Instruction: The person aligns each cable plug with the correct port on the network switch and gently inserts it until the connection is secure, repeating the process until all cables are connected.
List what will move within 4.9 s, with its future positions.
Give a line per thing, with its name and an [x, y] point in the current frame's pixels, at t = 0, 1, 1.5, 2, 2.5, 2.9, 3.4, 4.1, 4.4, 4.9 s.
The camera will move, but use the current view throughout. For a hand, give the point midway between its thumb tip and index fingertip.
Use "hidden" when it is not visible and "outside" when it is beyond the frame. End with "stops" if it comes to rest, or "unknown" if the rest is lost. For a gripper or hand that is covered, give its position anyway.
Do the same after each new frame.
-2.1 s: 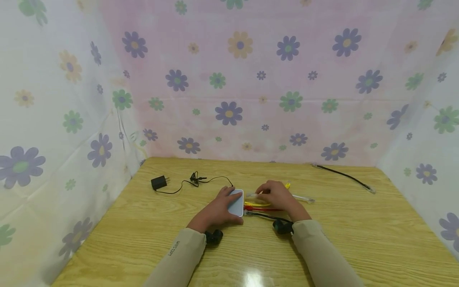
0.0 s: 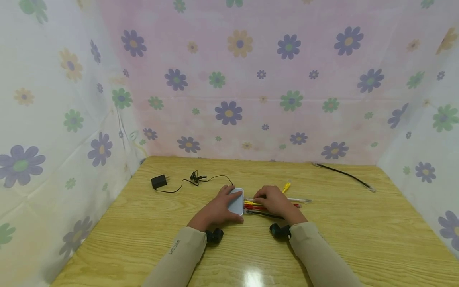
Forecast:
white network cable: [289, 199] [286, 200] [286, 199] [285, 198] [287, 202] [288, 202] [274, 200] stops
right hand: [248, 201] [247, 201] [247, 201] [246, 200] [246, 201] [247, 200] [256, 191] [276, 176] [283, 172] [296, 164]

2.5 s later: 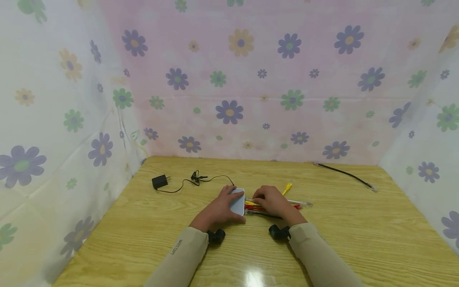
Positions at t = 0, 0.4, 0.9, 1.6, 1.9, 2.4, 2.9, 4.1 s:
white network cable: [288, 201] [289, 202] [275, 200] stops
right hand: [247, 201] [248, 200] [257, 190] [277, 175] [284, 171] [297, 164] [305, 165] [316, 170]

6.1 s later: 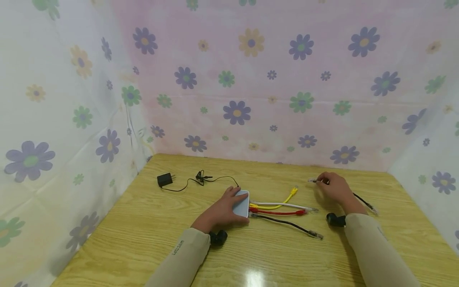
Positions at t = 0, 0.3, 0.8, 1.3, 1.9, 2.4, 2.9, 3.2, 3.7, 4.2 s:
black network cable: [353, 193] [350, 191] [339, 190] [328, 191] [317, 193] [312, 194] [307, 195] [305, 196] [303, 198] [302, 199]
right hand: [312, 181] [306, 180] [296, 182] [287, 185] [278, 187] [273, 188] [266, 190] [265, 190] [262, 192] [261, 194]

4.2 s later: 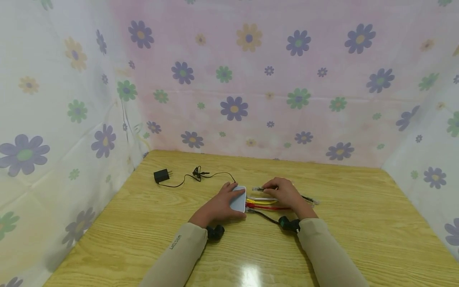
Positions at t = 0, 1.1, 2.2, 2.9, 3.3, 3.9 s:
right hand: [258, 190] [255, 193] [253, 194] stops

